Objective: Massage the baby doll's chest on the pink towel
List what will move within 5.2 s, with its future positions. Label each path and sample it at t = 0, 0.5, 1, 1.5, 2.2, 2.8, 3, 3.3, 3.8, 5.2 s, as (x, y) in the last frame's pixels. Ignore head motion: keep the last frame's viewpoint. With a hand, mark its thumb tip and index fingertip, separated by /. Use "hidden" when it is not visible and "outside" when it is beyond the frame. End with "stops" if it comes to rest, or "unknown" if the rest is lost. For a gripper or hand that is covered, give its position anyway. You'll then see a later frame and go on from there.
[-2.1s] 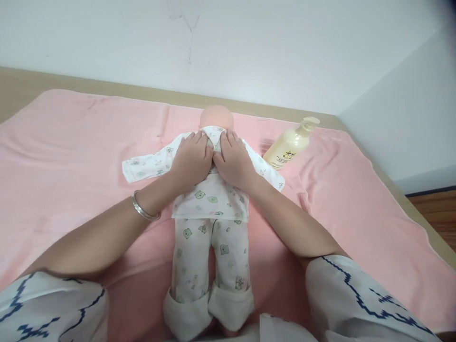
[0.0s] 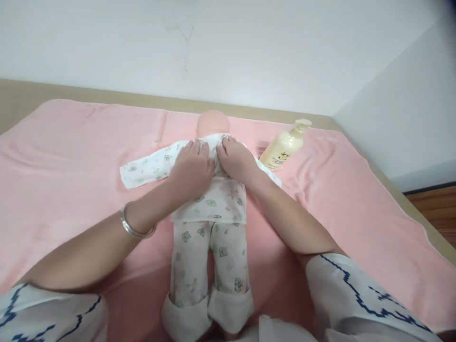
left hand: (211, 158)/(210, 155) (202, 149)/(204, 153) (204, 149)/(204, 142) (205, 154)/(207, 153) (205, 150)/(207, 155) (207, 154)/(209, 155) (203, 149)/(205, 151) (204, 150)/(205, 142) (206, 153)/(206, 147) (205, 153)/(207, 146)
right hand: (221, 145)/(218, 146) (211, 157)/(212, 143) (214, 149)/(217, 137) (213, 155)/(217, 139) (215, 155)/(221, 144) (216, 151)/(221, 141) (210, 159)/(215, 142) (214, 149)/(220, 136) (214, 149)/(220, 137) (212, 152)/(218, 139)

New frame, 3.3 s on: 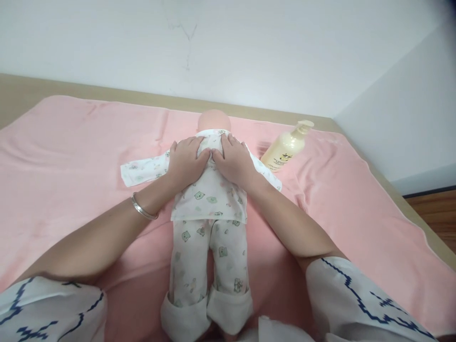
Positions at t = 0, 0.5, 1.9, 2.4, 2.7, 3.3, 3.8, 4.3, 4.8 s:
left hand: (205, 149)/(206, 141) (207, 153)/(206, 146) (206, 152)/(208, 145) (204, 146)/(205, 150) (207, 156)/(209, 157) (205, 148)/(207, 151) (205, 147)/(206, 152) (205, 148)/(207, 156) (207, 156)/(207, 149)
right hand: (215, 148)/(221, 135) (215, 149)/(221, 136) (213, 151)/(219, 139) (212, 154)/(218, 141) (216, 149)/(223, 141) (214, 152)/(221, 137) (214, 152)/(221, 137) (215, 154)/(218, 154) (217, 148)/(227, 142)

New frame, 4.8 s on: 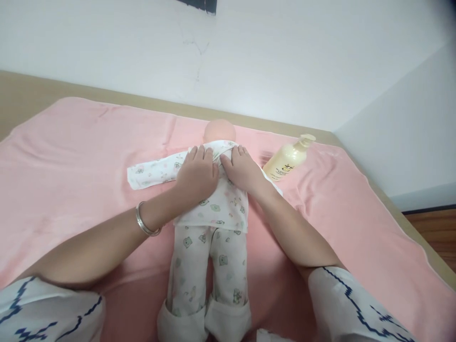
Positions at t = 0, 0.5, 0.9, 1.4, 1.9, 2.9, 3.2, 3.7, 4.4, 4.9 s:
left hand: (213, 163)/(212, 156) (215, 164)/(215, 154) (210, 156)/(211, 155) (206, 154)/(212, 160) (208, 156)/(214, 157) (207, 154)/(208, 162) (209, 157)/(211, 157) (206, 153)/(211, 160) (208, 157)/(212, 157) (209, 155)/(214, 157)
right hand: (222, 156)/(231, 150) (225, 153)/(233, 145) (218, 160)/(229, 147) (217, 168)/(225, 149) (222, 156)/(231, 144) (216, 169)/(223, 150) (218, 159)/(225, 145) (217, 166)/(223, 148) (217, 163)/(221, 147) (216, 167)/(220, 148)

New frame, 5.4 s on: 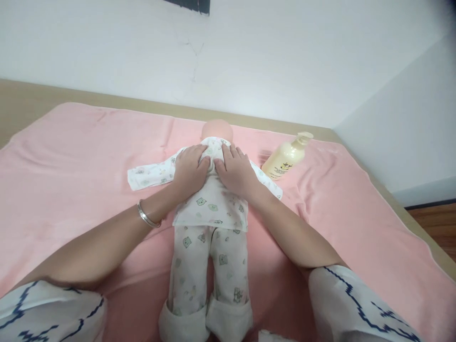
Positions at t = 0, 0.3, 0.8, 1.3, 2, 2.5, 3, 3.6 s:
left hand: (205, 157)/(207, 148) (205, 157)/(208, 149) (205, 157)/(208, 149) (205, 158)/(207, 149) (204, 160)/(209, 155) (209, 156)/(210, 142) (288, 106)/(301, 119) (264, 109)/(270, 119)
right hand: (218, 159)/(223, 146) (220, 160)/(227, 149) (225, 155)/(221, 136) (219, 159)/(214, 140) (217, 160)/(212, 143) (231, 147)/(224, 129) (314, 100)/(310, 92) (287, 120)/(278, 139)

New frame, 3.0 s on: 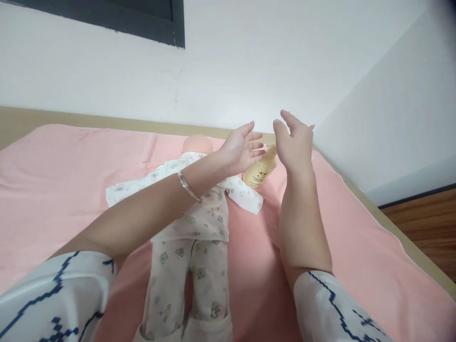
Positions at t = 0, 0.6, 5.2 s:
left hand: (253, 123)/(268, 133) (231, 127)/(242, 134) unknown
right hand: (275, 118)/(275, 110) (258, 135)/(254, 151) unknown

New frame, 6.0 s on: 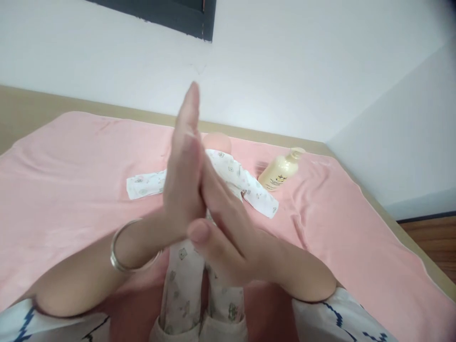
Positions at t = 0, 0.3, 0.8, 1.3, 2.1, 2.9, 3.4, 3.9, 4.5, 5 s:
left hand: (172, 129)/(196, 90) (194, 143)/(197, 135) (200, 164)/(208, 158) (199, 165)/(208, 162) (200, 165)/(208, 159) (200, 164)/(205, 171) (208, 171)/(208, 161) (206, 164)/(208, 167) (207, 165)/(205, 170) (206, 164)/(205, 173)
right hand: (170, 216)/(166, 143) (209, 163)/(197, 153) (210, 168)/(204, 155) (208, 178)/(205, 161) (215, 170)/(221, 153) (208, 184)/(206, 164) (223, 165)/(221, 155) (207, 183)/(209, 163) (212, 179)/(219, 163) (213, 179)/(220, 165)

